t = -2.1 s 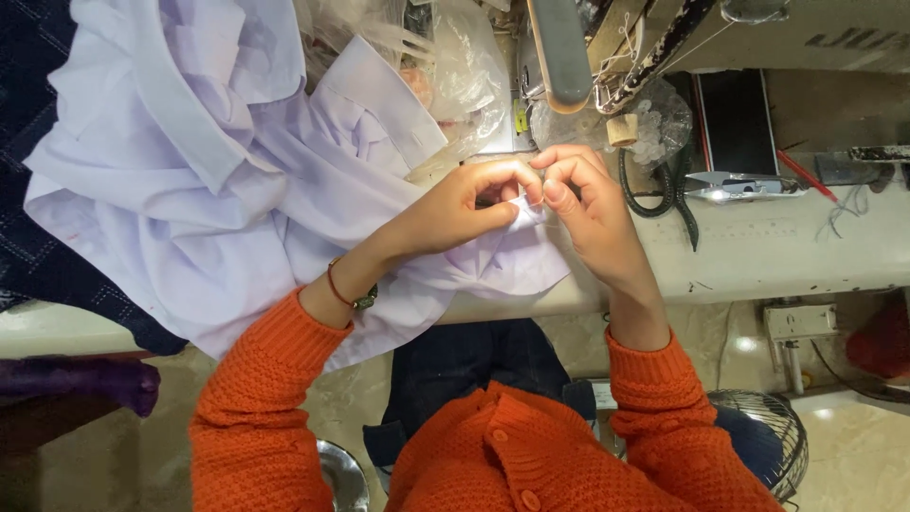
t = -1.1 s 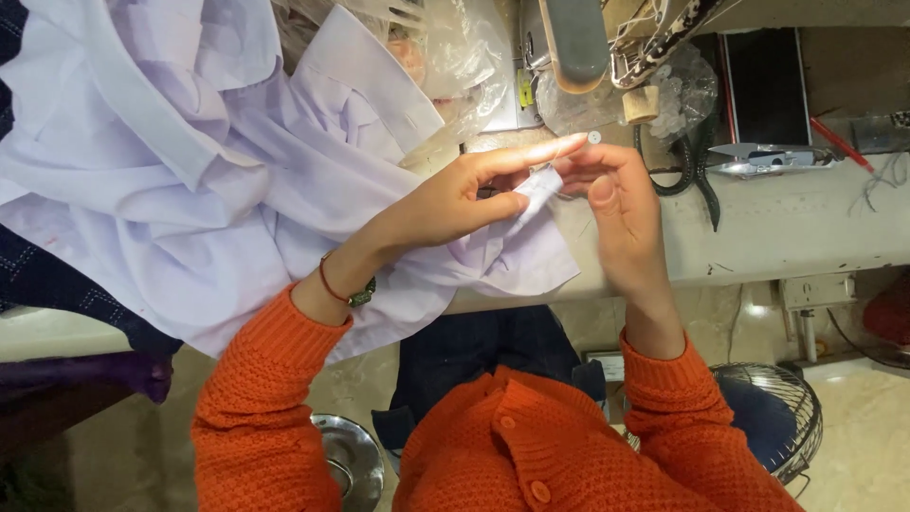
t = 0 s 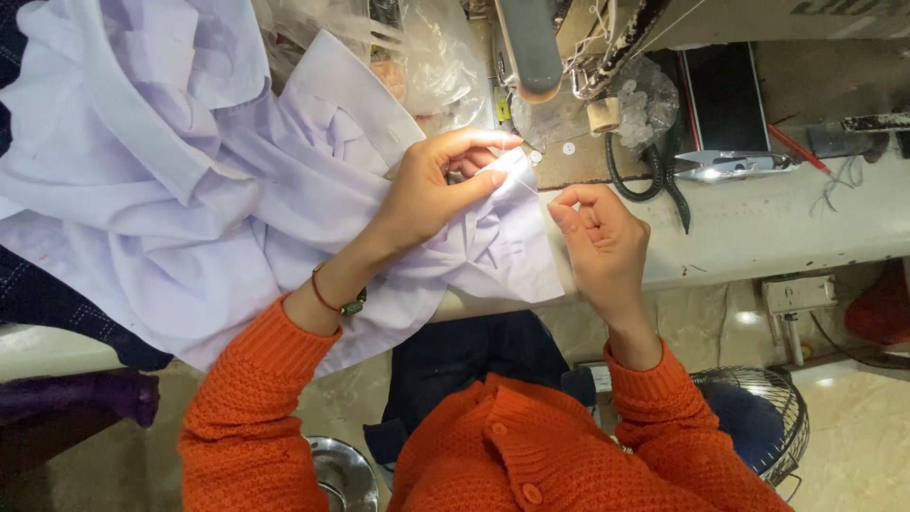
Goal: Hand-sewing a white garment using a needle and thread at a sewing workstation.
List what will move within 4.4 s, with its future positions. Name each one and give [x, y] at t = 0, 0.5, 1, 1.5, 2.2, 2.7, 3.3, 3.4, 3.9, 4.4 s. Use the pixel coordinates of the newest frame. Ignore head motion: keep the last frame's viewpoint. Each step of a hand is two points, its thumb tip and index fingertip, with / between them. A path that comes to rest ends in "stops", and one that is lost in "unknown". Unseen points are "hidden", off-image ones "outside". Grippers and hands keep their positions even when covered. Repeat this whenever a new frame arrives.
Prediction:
sewing needle with white thread: [545, 203] [539, 197] [530, 196] [540, 191] [594, 178] [507, 153] [513, 147] [511, 139] [510, 165] [524, 161]
left hand: [500, 176]/[513, 138] [501, 166]/[520, 131] [498, 160]/[508, 154] [492, 163]/[496, 165] [490, 171]/[484, 173] [492, 174]/[479, 170] [502, 179]/[480, 172] [500, 173]/[479, 165] [503, 173]/[482, 168] [508, 180]/[498, 175]
right hand: [556, 204]/[554, 206] [541, 201]/[537, 204] [538, 202]/[534, 205] [553, 199]/[550, 202] [599, 178]/[596, 182] [516, 163]/[519, 136] [526, 150]/[519, 155] [535, 147]/[528, 140] [507, 163]/[519, 164] [537, 145]/[540, 157]

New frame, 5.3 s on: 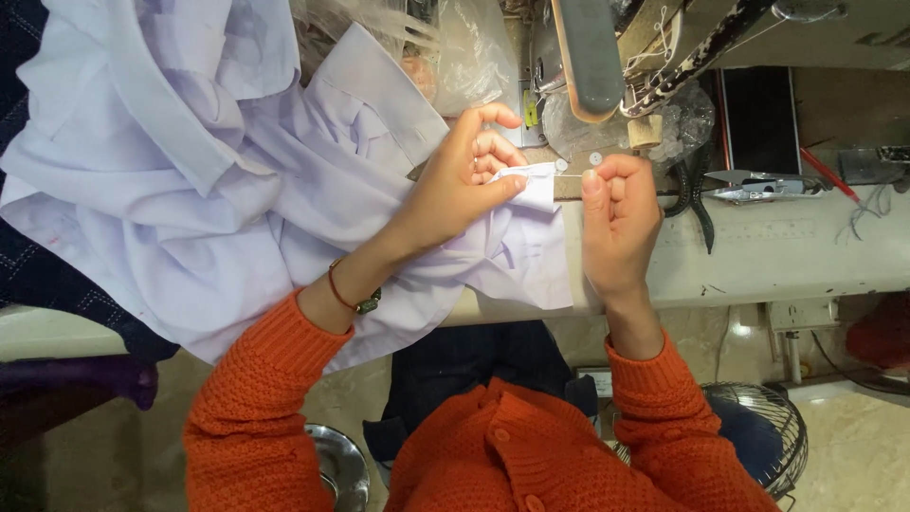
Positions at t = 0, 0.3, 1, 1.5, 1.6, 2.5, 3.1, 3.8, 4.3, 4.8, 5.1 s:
sewing needle with white thread: [580, 175] [594, 182] [626, 188] [624, 189] [627, 190] [538, 168] [535, 169] [538, 179] [557, 182] [541, 177] [555, 167]
right hand: [600, 169]/[595, 172] [610, 184]/[611, 188] [651, 187]/[645, 183] [647, 187]/[645, 187] [648, 188]/[646, 188] [545, 164]/[546, 165] [541, 168]/[542, 173] [542, 176]/[545, 183] [569, 176]/[566, 184] [540, 175]/[552, 179] [570, 169]/[567, 170]

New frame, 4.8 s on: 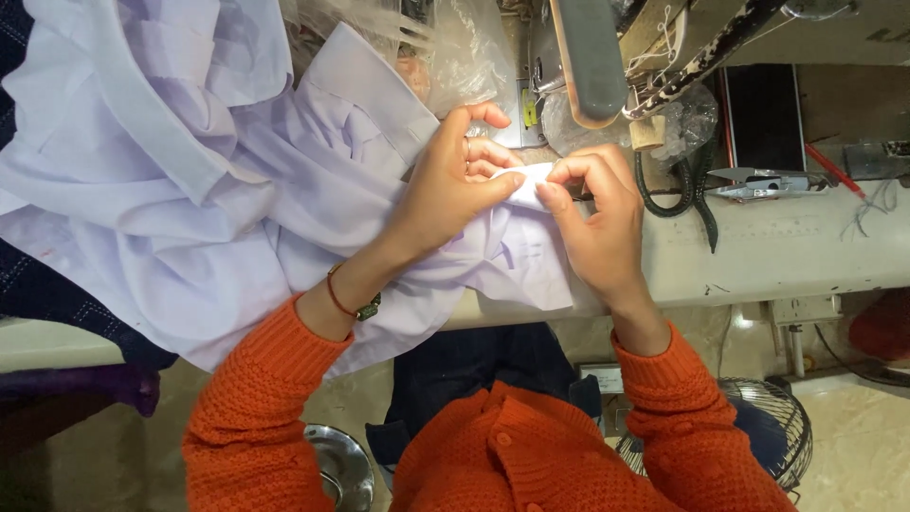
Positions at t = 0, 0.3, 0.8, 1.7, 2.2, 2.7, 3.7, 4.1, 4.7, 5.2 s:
sewing needle with white thread: [540, 182] [555, 173] [549, 174] [558, 187] [557, 202] [582, 219] [573, 197] [817, 200] [890, 217] [772, 209]
left hand: [516, 183]/[501, 122] [518, 184]/[503, 125] [520, 187]/[505, 131] [514, 186]/[491, 144] [516, 184]/[491, 144] [523, 198]/[500, 163] [519, 187]/[495, 144] [516, 174]/[486, 141] [515, 169]/[499, 150] [528, 193]/[511, 173]
right hand: [539, 181]/[552, 184] [570, 175]/[567, 175] [551, 176]/[558, 183] [565, 189]/[566, 202] [568, 205]/[567, 211] [605, 218]/[607, 222] [593, 192]/[589, 200] [837, 201]/[826, 206] outside [580, 482]/[565, 490]

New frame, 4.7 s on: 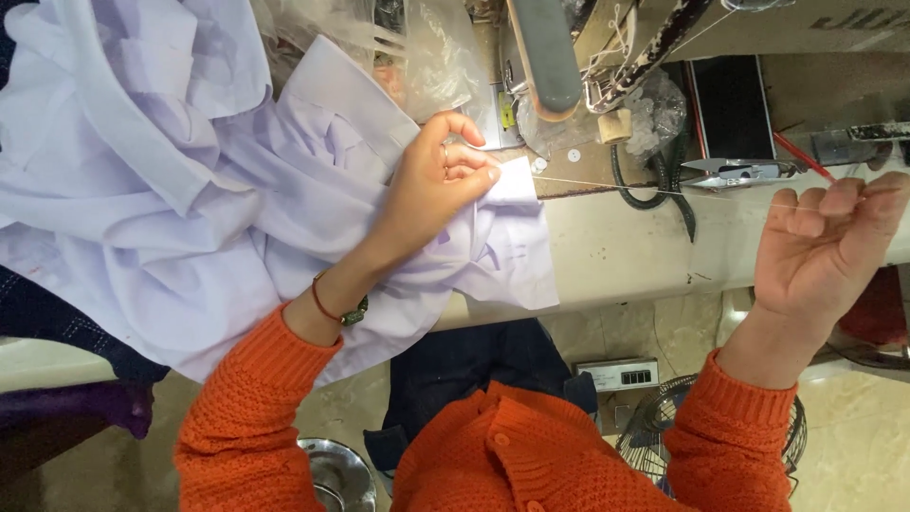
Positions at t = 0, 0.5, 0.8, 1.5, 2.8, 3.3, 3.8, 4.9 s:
sewing needle with white thread: [853, 199] [742, 197] [676, 195] [528, 192] [527, 197] [529, 194] [538, 202] [533, 212]
left hand: [494, 169]/[477, 151] [507, 191]/[489, 173] [502, 202]/[494, 168] [521, 215]/[509, 163] [523, 219]/[524, 173] [515, 212]/[519, 174] [518, 216]/[521, 174] [509, 202]/[509, 155]
right hand: [884, 194]/[874, 193] [568, 467]/[554, 477] [460, 233]/[448, 225] [536, 189]/[534, 188] [540, 200]/[533, 193] [539, 199]/[538, 207] [539, 200]/[543, 206] [545, 213]/[541, 207]

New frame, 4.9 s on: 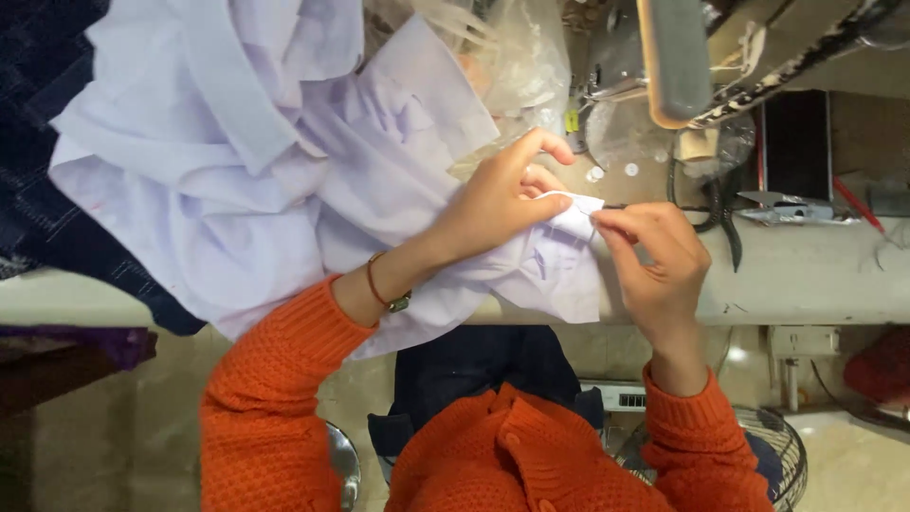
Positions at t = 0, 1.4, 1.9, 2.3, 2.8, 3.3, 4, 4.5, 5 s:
sewing needle with white thread: [586, 215] [580, 204] [581, 205] [581, 204] [581, 204] [582, 199] [574, 195] [588, 202] [603, 210]
left hand: [564, 201]/[571, 155] [565, 200]/[567, 151] [568, 199]/[569, 149] [570, 201]/[568, 150] [571, 201]/[569, 149] [569, 197]/[563, 152] [567, 204]/[563, 172] [568, 206]/[562, 179] [567, 201]/[555, 162]
right hand: [598, 217]/[596, 210] [595, 209]/[589, 203] [596, 207]/[590, 201] [597, 212]/[591, 202] [601, 213]/[593, 202] [590, 203]/[588, 201] [580, 195]/[580, 197] [664, 201]/[646, 207] [612, 227]/[607, 215]

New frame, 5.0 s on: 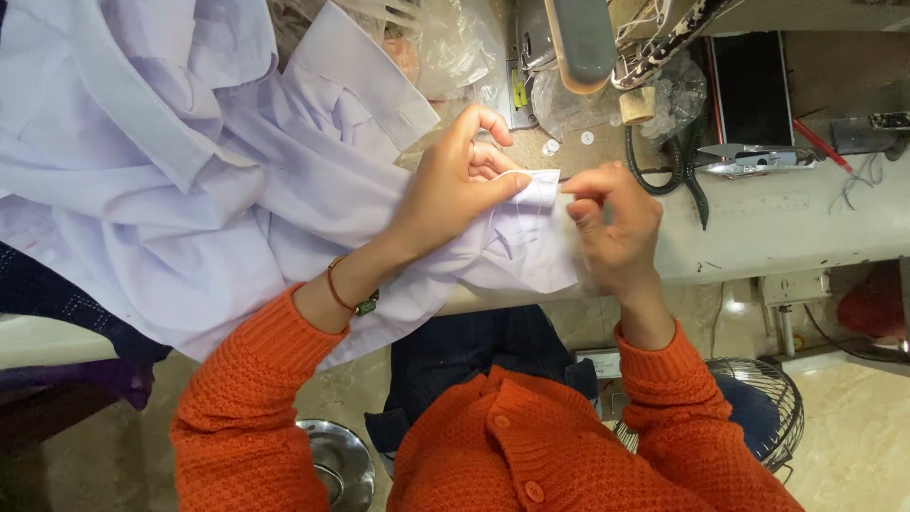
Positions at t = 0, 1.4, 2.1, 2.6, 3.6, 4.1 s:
sewing needle with white thread: [557, 185] [548, 180] [646, 205] [677, 256] hidden hidden
silver thread snips: [756, 159] [756, 159] [756, 159] [756, 159] [757, 151] [659, 184]
left hand: [521, 180]/[503, 141] [528, 175]/[529, 169] [518, 163]/[518, 165] [517, 160]/[520, 163] [520, 143]/[516, 147] [515, 141]/[512, 140]
right hand: [567, 202]/[564, 190] [562, 189]/[563, 172] [651, 203]/[668, 240] [675, 252]/[701, 285] [752, 161]/[766, 141] [660, 184]/[656, 175]

